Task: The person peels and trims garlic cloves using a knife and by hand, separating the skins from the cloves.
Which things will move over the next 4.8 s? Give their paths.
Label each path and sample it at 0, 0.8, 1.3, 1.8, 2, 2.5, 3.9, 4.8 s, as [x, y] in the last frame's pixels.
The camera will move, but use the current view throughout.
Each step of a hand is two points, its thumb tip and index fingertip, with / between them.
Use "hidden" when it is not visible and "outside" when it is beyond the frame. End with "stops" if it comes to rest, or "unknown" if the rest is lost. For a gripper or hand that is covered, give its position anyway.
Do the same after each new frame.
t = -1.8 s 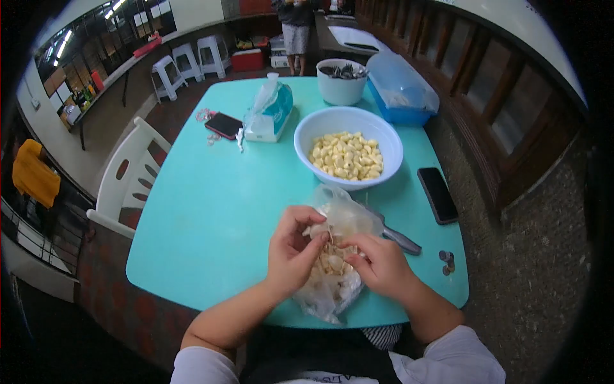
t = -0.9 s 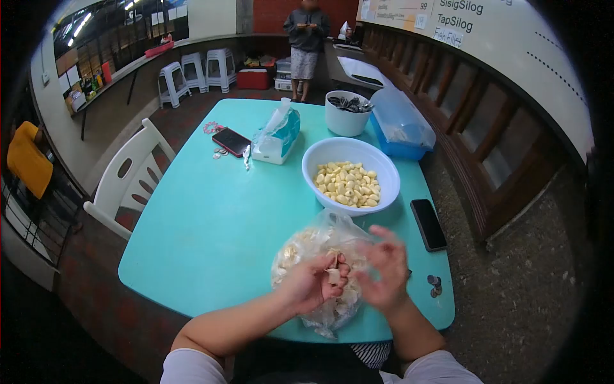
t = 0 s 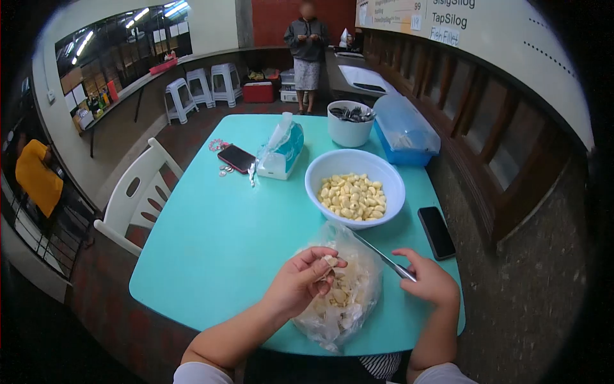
large kitchen knife: [378, 252] [403, 227] [350, 262] [319, 288] [320, 289] [319, 290] [358, 249] [378, 245]
garlic clove: [330, 261] [322, 256] [337, 269] [347, 280] [349, 280] [348, 279] [346, 277] hidden
left hand: [326, 260]/[333, 253] [319, 255]/[328, 255] [332, 271]/[341, 267] [341, 280]/[352, 275] [342, 280]/[352, 274] [346, 286]/[351, 277] [340, 274]/[348, 269] outside
right hand: [405, 283]/[400, 254] [423, 274]/[425, 256] [363, 308]/[375, 265] [340, 317]/[354, 267] [344, 316]/[356, 266] [341, 312]/[352, 267] [376, 282]/[352, 273] [397, 263]/[362, 263]

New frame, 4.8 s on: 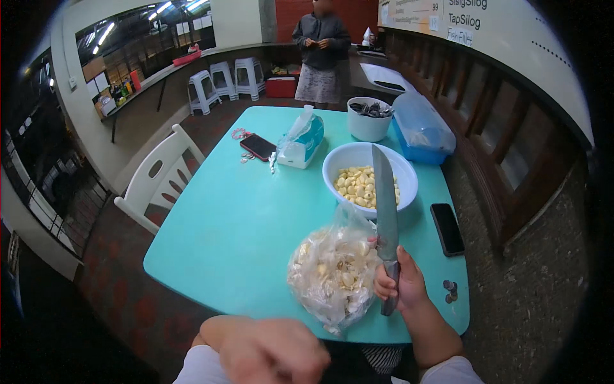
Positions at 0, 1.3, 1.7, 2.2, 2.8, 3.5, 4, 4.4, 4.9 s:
large kitchen knife: [387, 228] [378, 238] [370, 244] [379, 235] [361, 253] [334, 260] [331, 262] [324, 282] [327, 278]
garlic clove: hidden hidden [349, 255] [346, 270] [322, 265] [336, 272] [337, 269] [338, 267] [345, 271]
left hand: outside [346, 271]/[342, 271] [352, 263]/[344, 253] [348, 282]/[345, 263] [319, 272]/[323, 257] [334, 272]/[334, 262] [333, 273]/[337, 263] [328, 275]/[328, 259] [334, 280]/[332, 271]
right hand: [403, 245]/[371, 244] [394, 246]/[366, 248] [387, 256]/[360, 262] [398, 249]/[364, 248] [375, 260]/[356, 248] [356, 287]/[346, 258] [353, 297]/[346, 261] [349, 308]/[347, 263] [359, 308]/[349, 266]

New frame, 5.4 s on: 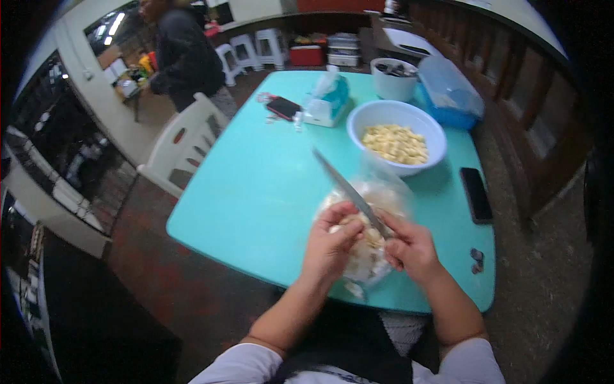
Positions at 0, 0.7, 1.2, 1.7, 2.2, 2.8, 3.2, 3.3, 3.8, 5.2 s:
large kitchen knife: [360, 204] [373, 215] [380, 206] [380, 201] [371, 209] [351, 213] [369, 204] [378, 199] [356, 209] [366, 207]
garlic clove: [367, 225] [363, 231] [362, 229] [361, 224] [353, 218] [345, 224] [354, 225] [354, 226] [355, 227] [348, 226]
garlic clove: hidden [338, 238] [335, 238] [335, 236] [330, 231] [333, 234] [331, 234] [330, 234] [331, 233] [321, 233]
left hand: [356, 223]/[353, 207] [354, 240]/[359, 220] [357, 239]/[358, 217] [358, 229]/[356, 214] [351, 222]/[350, 210] [358, 229]/[354, 215] [358, 232]/[350, 216] [357, 232]/[350, 214] [354, 232]/[347, 218] [344, 231]/[339, 219]
right hand: [385, 247]/[377, 211] [398, 259]/[367, 231] [408, 243]/[368, 233] [403, 227]/[370, 222] [386, 224]/[372, 213] [375, 243]/[364, 214] [390, 231]/[372, 211] [396, 225]/[377, 207] [378, 248]/[380, 218] [388, 248]/[371, 221]

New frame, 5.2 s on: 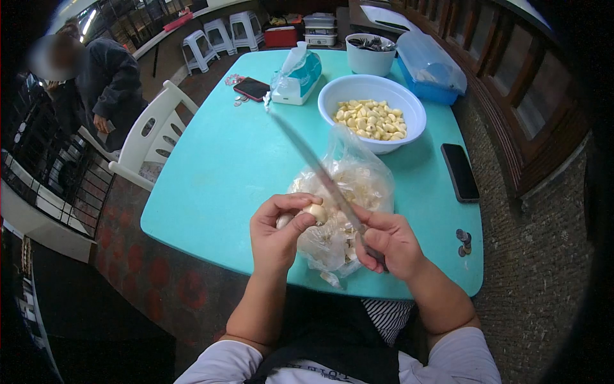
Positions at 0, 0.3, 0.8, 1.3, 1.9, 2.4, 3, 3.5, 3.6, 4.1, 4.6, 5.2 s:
large kitchen knife: [334, 190] [322, 199] [304, 219] [301, 217] [326, 189] [357, 177] [378, 162] [390, 172] [387, 180] [383, 196] [377, 177] [368, 165]
clear plastic bag of garlic and skins: [342, 207] [342, 207] [342, 207] [342, 207] [342, 207] [342, 207] [342, 207] [342, 207] [342, 207] [343, 222] [336, 212] [340, 217]
garlic clove: [315, 212] [317, 208] [319, 206] [318, 202] [325, 198] [314, 194] [345, 84] hidden hidden hidden hidden hidden
garlic clove: [285, 221] [289, 219] hidden hidden [290, 206] [282, 200] hidden hidden hidden hidden hidden hidden
left hand: [311, 218]/[304, 204] [306, 215]/[305, 196] [309, 213]/[298, 186] [308, 206]/[292, 182] [317, 204]/[300, 171] [304, 195]/[294, 164] [343, 83]/[340, 71] [303, 150]/[319, 136] [318, 191]/[338, 173] [325, 213]/[349, 190] [341, 236]/[349, 219] [313, 239]/[322, 228]
right hand: [361, 236]/[341, 205] [352, 239]/[341, 199] [339, 256]/[332, 206] [339, 251]/[333, 201] [359, 223]/[338, 200] [375, 195]/[356, 192] [398, 175]/[369, 175] [399, 198]/[363, 180] [397, 201]/[361, 191] [387, 204]/[355, 197] [367, 218]/[372, 169] [372, 210]/[381, 162]

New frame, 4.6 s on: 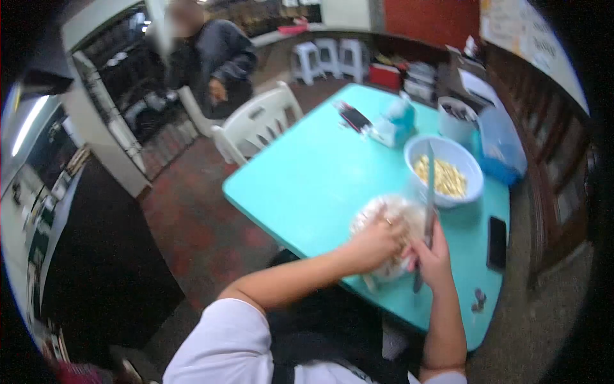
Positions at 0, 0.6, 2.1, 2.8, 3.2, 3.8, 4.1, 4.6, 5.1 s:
large kitchen knife: [430, 211] [426, 201] [439, 206] [389, 215] [380, 216] [390, 208] [412, 198] [375, 216] [409, 193]
left hand: [390, 248]/[400, 239] [372, 241]/[380, 236] [418, 250]/[422, 244] [403, 214]/[411, 208] [394, 214]/[399, 210] [396, 211]/[401, 212] [399, 209]/[407, 209] stops
right hand: [414, 236]/[428, 206] [419, 235]/[436, 202] [425, 224]/[443, 201] [398, 242]/[423, 203] [393, 242]/[409, 207] [404, 234]/[411, 210] [417, 234]/[409, 221] [394, 242]/[403, 218] [417, 229]/[415, 213]

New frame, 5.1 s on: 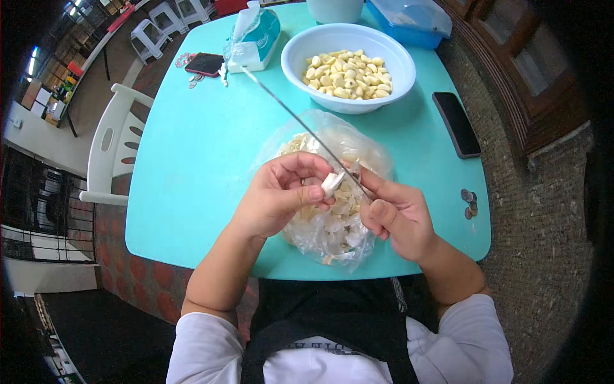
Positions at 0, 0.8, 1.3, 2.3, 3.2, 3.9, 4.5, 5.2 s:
large kitchen knife: [324, 147] [308, 185] [300, 203] [298, 203] [313, 166] [340, 138] [317, 158] [302, 203]
garlic clove: [331, 184] [309, 158] [330, 181] [327, 187] [328, 188] [329, 176] [328, 182] [325, 182]
left hand: [320, 188]/[327, 166] [304, 166]/[311, 145] [318, 181]/[321, 171] [310, 193]/[314, 187] [327, 195]/[323, 191] [324, 188]/[316, 167] [325, 195]/[329, 172] [318, 185]/[313, 172]
right hand: [370, 206]/[350, 171] [353, 218]/[342, 181] [343, 235]/[343, 165] [346, 236]/[337, 175] [359, 212]/[334, 182] [376, 183]/[341, 184] [358, 207]/[341, 172] [344, 233]/[344, 160]

